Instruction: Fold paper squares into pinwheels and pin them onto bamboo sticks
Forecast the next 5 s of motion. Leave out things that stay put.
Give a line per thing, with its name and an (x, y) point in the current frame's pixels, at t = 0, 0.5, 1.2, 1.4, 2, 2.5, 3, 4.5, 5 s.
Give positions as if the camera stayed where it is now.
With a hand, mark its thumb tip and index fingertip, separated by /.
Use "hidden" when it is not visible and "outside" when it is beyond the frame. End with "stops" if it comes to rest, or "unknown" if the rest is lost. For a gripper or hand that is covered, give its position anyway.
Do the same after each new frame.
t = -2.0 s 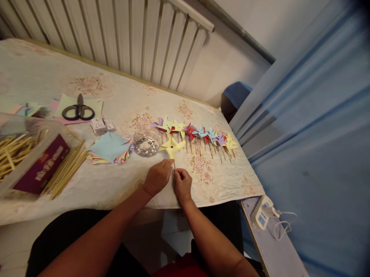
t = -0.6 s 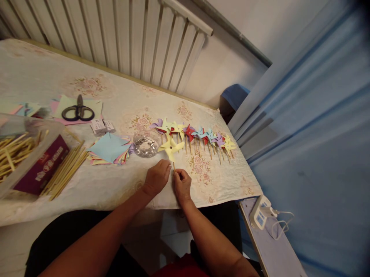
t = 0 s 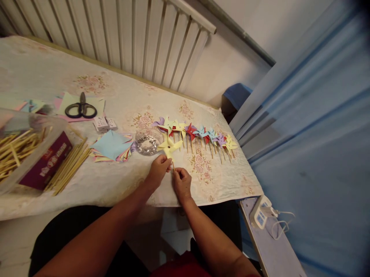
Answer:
yellow paper pinwheel on a bamboo stick: (170, 147) (170, 147) (161, 145) (157, 143) (156, 143) (158, 142) (155, 143) stops
left hand: (173, 159)/(170, 162) (172, 159)/(169, 163) (173, 163)/(170, 165) (171, 160)/(168, 162) (170, 161)/(166, 164) (171, 163)/(167, 168) (170, 167)/(167, 169) stops
right hand: (176, 171)/(173, 173) (176, 171)/(173, 173) (174, 172)/(171, 173) (173, 172)/(170, 173) (172, 172)/(171, 175) (172, 172)/(171, 175) (169, 171)/(168, 174) stops

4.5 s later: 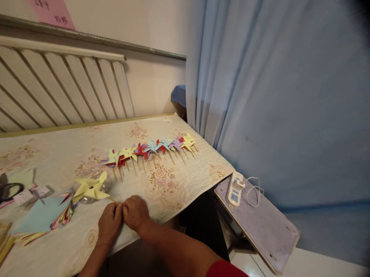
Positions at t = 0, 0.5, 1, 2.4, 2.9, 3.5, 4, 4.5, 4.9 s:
yellow paper pinwheel on a bamboo stick: (92, 188) (92, 188) (93, 188) (95, 190) (95, 189) (95, 188) (98, 187) (111, 178) (129, 165)
left hand: (122, 203)/(121, 210) (122, 204)/(122, 210) (122, 204)/(121, 211) (120, 206)/(120, 212) (120, 206)/(120, 212) (115, 209)/(116, 214) (107, 219)/(109, 225) stops
right hand: (124, 206)/(126, 209) (124, 206)/(126, 209) (124, 207)/(125, 210) (127, 206)/(125, 211) (127, 206)/(126, 211) (127, 207)/(125, 211) (128, 207)/(126, 211) (136, 200)/(134, 204) (148, 189)/(146, 193)

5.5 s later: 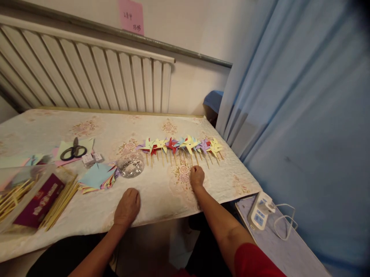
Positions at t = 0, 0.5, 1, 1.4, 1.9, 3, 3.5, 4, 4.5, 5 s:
left hand: (139, 194)/(139, 199) (139, 195)/(139, 199) (138, 195)/(139, 199) (139, 195)/(139, 199) (139, 195)/(140, 199) (138, 196)/(140, 199) (137, 198)/(141, 199) (132, 200)/(134, 203) (94, 194)/(94, 195) (100, 190)/(102, 187)
right hand: (194, 168)/(192, 170) (194, 164)/(191, 166) (193, 163)/(191, 165) (193, 164)/(191, 164) (193, 164)/(192, 164) (195, 166)/(193, 166) (193, 174)/(191, 175) (183, 181)/(182, 182) stops

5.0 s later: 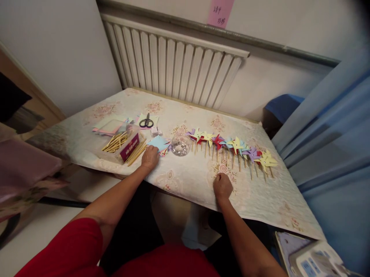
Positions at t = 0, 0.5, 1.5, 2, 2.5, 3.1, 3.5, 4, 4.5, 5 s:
light blue paper square: (158, 142) (159, 141) (154, 134) (185, 149) (192, 172) stops
left hand: (157, 153)/(159, 152) (157, 150)/(158, 151) (151, 131)/(151, 133) (181, 153)/(182, 156) (197, 182)/(196, 182) (194, 188)/(195, 175) (195, 191)/(196, 175) (196, 190)/(196, 177) (196, 191)/(196, 177) (191, 190)/(194, 177)
right hand: (220, 176)/(218, 176) (220, 176)/(218, 176) (220, 176)/(218, 176) (220, 175)/(219, 176) (221, 175)/(219, 176) (221, 175)/(219, 176) (221, 175)/(218, 176) (192, 179)/(189, 172) (190, 178)/(191, 168) (194, 178)/(196, 168)

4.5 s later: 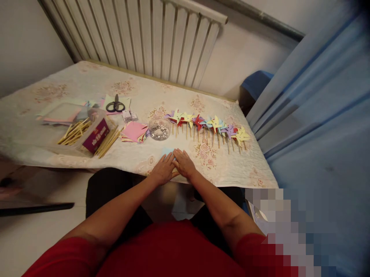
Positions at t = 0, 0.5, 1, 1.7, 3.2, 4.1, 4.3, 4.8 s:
left hand: (178, 173)/(177, 160) (174, 173)/(175, 160) (165, 176)/(166, 163) (174, 157)/(175, 150) (177, 161)/(176, 150) (177, 161)/(175, 150) (177, 160)/(175, 150) (175, 160)/(170, 147)
right hand: (172, 162)/(172, 152) (175, 161)/(177, 151) (184, 161)/(185, 153) (178, 171)/(176, 160) (177, 160)/(176, 153) stops

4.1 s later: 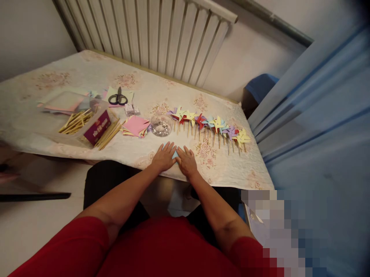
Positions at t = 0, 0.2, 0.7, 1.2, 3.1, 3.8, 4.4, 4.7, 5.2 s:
left hand: (177, 158)/(176, 147) (177, 158)/(176, 147) (175, 157)/(171, 144) (164, 154)/(166, 146) (165, 154)/(164, 153) (165, 155)/(163, 153) (175, 159)/(175, 151) (174, 159)/(176, 151) (171, 159)/(170, 148)
right hand: (176, 157)/(175, 149) (177, 157)/(176, 150) (177, 157)/(176, 150) (177, 157)/(177, 150) (188, 155)/(186, 151) (189, 155)/(186, 150) (177, 159)/(175, 152) (177, 157)/(176, 152) (180, 155)/(178, 150)

